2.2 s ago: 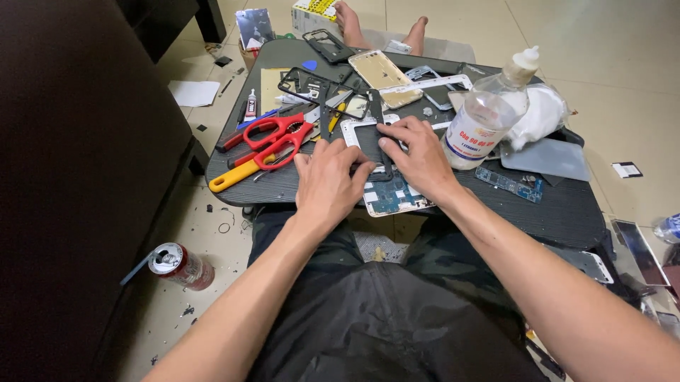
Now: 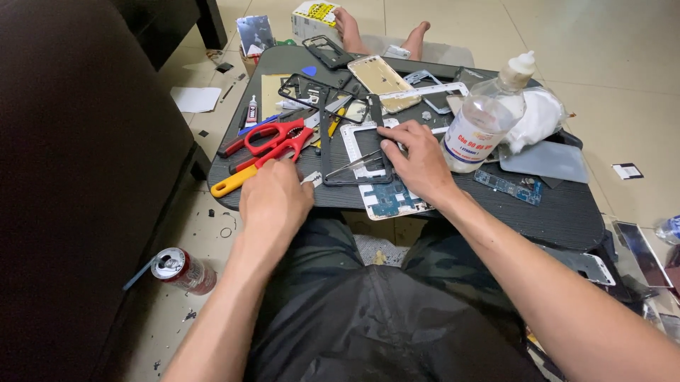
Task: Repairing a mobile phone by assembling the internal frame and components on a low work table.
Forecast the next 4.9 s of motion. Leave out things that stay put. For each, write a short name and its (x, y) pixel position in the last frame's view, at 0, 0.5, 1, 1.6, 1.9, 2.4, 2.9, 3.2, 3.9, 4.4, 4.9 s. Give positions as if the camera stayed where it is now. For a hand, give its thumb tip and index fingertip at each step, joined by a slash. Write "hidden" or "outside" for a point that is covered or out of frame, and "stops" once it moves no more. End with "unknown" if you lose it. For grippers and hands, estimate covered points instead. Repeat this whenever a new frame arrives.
small razor blade: (312, 179) (317, 155) (378, 160) hidden hidden hidden hidden hidden hidden hidden hidden
left hand: (305, 193)/(298, 187) (316, 172)/(313, 160) (371, 167)/(373, 167) stops

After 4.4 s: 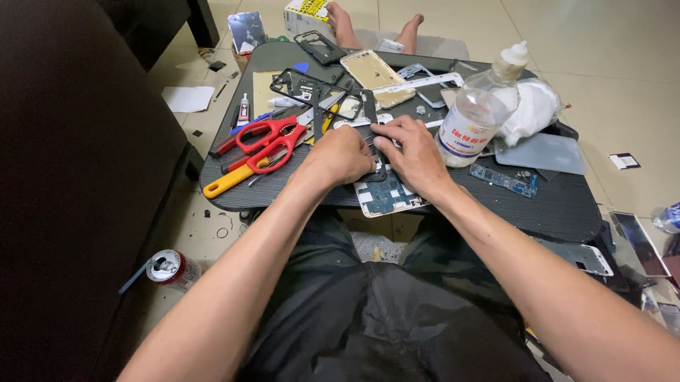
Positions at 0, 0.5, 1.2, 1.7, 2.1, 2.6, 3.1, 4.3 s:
left hand: (365, 163)/(368, 166) (363, 164)/(368, 167) (366, 163)/(369, 165) (366, 162)/(370, 165) (366, 160)/(368, 163) (369, 162)/(372, 166) (372, 163)/(371, 166) (345, 160)/(347, 159)
right hand: (376, 140)/(370, 127) (375, 141)/(370, 128) (376, 140)/(371, 128) (376, 141)/(371, 128) (376, 141)/(371, 127) (376, 140)/(371, 128) (375, 140)/(371, 127) (370, 128)/(380, 111)

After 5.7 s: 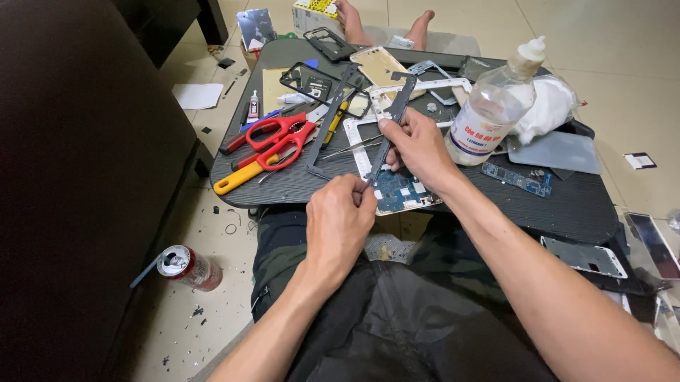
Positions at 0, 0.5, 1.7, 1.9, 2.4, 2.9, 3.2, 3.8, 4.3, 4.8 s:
large black plastic inner frame: (359, 125) (359, 125) (358, 124) (357, 123) (355, 125) (354, 126) (354, 125) (356, 123) (364, 114) (366, 113)
left hand: (368, 193)/(367, 197) (368, 189)/(368, 192) (369, 188)/(367, 192) (369, 190)/(367, 192) (366, 185)/(366, 189) (364, 191)/(363, 196) (364, 193)/(362, 197) (367, 186)/(366, 190) (374, 180)/(371, 182) (373, 180)/(371, 181)
right hand: (382, 121)/(387, 131) (382, 121)/(387, 132) (381, 125)/(386, 137) (381, 125)/(386, 136) (380, 126)/(384, 138) (377, 128)/(384, 141) (378, 128)/(383, 140) (379, 125)/(384, 139) (389, 109)/(389, 121) (391, 107)/(392, 119)

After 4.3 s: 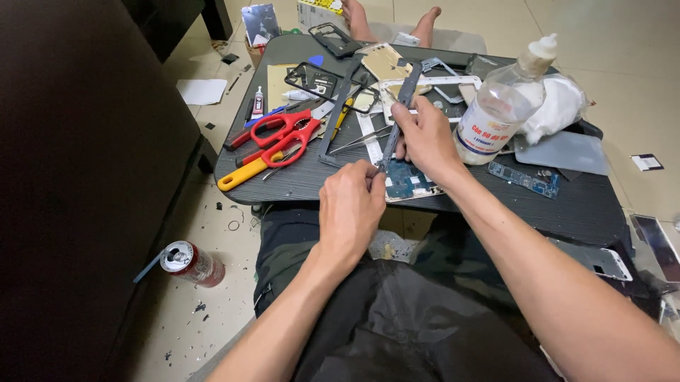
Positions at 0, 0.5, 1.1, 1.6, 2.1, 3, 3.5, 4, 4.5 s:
left hand: (379, 177)/(376, 179) (378, 177)/(376, 178) (378, 175)/(376, 178) (378, 174)/(375, 178) (378, 172)/(377, 177) (376, 167)/(375, 174) (378, 164)/(378, 166) (375, 168)/(375, 165) (376, 179)/(375, 182)

